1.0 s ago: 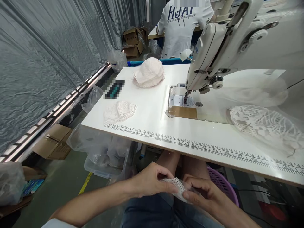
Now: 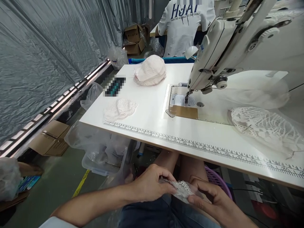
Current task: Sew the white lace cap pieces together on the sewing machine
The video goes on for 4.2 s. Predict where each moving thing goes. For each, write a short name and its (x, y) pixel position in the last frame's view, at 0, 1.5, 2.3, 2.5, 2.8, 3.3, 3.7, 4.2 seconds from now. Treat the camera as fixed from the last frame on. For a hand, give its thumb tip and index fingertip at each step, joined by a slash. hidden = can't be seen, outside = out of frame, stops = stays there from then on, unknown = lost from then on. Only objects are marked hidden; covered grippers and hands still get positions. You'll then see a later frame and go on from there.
white lace and mesh cap piece: (182, 191) (181, 193) (182, 200) (181, 200) (179, 190) (163, 156) (167, 114) (170, 113)
left hand: (178, 192)/(179, 188) (183, 184)/(174, 184) (186, 193)/(183, 194) (185, 193)/(182, 193) (182, 194)/(176, 183) (176, 140)/(175, 140) (187, 106)/(184, 106) (185, 101)/(182, 100)
right hand: (186, 195)/(192, 202) (192, 201)/(193, 210) (183, 198)/(185, 198) (180, 193)/(188, 199) (180, 182)/(190, 194) (176, 136)/(188, 146) (203, 106)/(195, 109) (199, 114)/(187, 112)

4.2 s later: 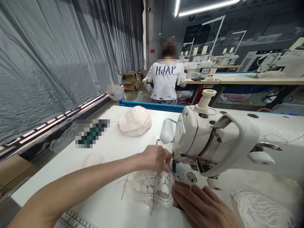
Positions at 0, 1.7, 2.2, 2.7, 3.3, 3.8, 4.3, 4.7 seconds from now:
white lace and mesh cap piece: (151, 186) (153, 159) (159, 161) (165, 163) outside outside outside (184, 200)
left hand: (169, 168)/(166, 166) (169, 177)/(170, 183) unknown

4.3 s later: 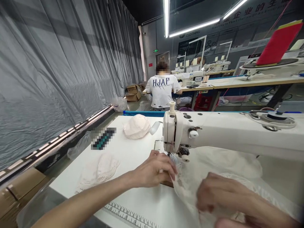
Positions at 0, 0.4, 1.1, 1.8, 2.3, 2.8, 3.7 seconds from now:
white lace and mesh cap piece: (189, 188) (174, 179) (175, 169) (177, 165) (177, 163) (177, 161) (178, 160)
left hand: (172, 179)/(172, 182) (161, 173)/(167, 179) (162, 162)/(165, 164) (162, 165)/(166, 168) (164, 166)/(169, 167) (163, 163)/(168, 162) (159, 161)/(165, 163)
right hand: (207, 213)/(210, 207) (176, 178)/(174, 174) (181, 168)/(174, 157) (178, 185)/(172, 184) (171, 185)/(171, 175) (171, 182)/(173, 169) (175, 176)/(174, 163)

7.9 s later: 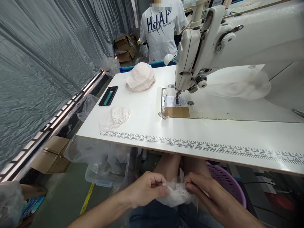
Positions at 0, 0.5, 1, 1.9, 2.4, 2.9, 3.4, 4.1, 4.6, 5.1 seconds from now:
white lace and mesh cap piece: (176, 194) (176, 197) (173, 192) (171, 195) (172, 200) (172, 204) (157, 172) (169, 196) (168, 200) (168, 203)
white patterned lace cap piece: (178, 196) (175, 198) (172, 194) (172, 199) (172, 204) (172, 210) (160, 174) (176, 197) (176, 205) (178, 209)
left hand: (175, 192)/(171, 195) (171, 193)/(173, 196) (166, 185)/(166, 189) (164, 196)/(164, 193) (169, 207)/(169, 201) (166, 209)/(166, 205) (158, 164)/(153, 167) (167, 205)/(161, 197) (165, 206)/(163, 201) (159, 207)/(164, 205)
right hand: (186, 184)/(187, 192) (184, 214)/(174, 185) (180, 201)/(177, 195) (182, 208)/(176, 200) (180, 209)/(182, 208) (181, 212)/(188, 210) (159, 185)/(151, 175) (171, 200)/(166, 195) (170, 197)/(170, 202) (169, 197)/(172, 201)

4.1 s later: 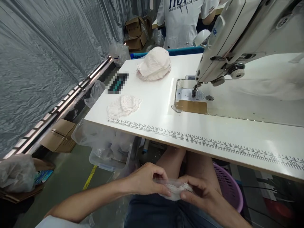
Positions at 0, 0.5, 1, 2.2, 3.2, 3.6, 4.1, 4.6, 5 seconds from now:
white lace and mesh cap piece: (176, 189) (174, 193) (175, 196) (175, 196) (173, 198) stops
white patterned lace cap piece: (178, 189) (176, 195) (175, 197) stops
left hand: (173, 198)/(167, 189) (171, 198)/(169, 192) (165, 198)/(168, 196) (174, 203)/(169, 198) (170, 201)/(166, 200) (172, 202)/(170, 199) (170, 201)/(168, 199) (173, 202)/(168, 201) (172, 205)/(168, 201)
right hand: (178, 194)/(173, 188) (177, 190)/(176, 194) (176, 190)/(178, 194) (174, 192)/(174, 197) (176, 200)/(178, 204) (174, 202)/(177, 205) (173, 196)/(178, 205) (173, 200)/(178, 205) (173, 200)/(177, 204)

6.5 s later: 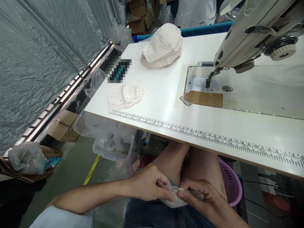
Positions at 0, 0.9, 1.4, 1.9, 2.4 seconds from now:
white lace and mesh cap piece: (176, 197) (177, 197) (178, 196) (181, 198) (186, 201)
white patterned lace cap piece: (177, 197) (179, 196) (179, 196) (182, 198) (187, 201)
left hand: (176, 200)/(171, 196) (181, 202)/(173, 198) (186, 203)/(178, 193) (191, 204)/(179, 194) (199, 205)/(188, 196)
right hand: (176, 191)/(179, 200) (178, 195)/(183, 202) (177, 189)/(183, 202) (185, 196)/(188, 199) (191, 196)/(196, 204)

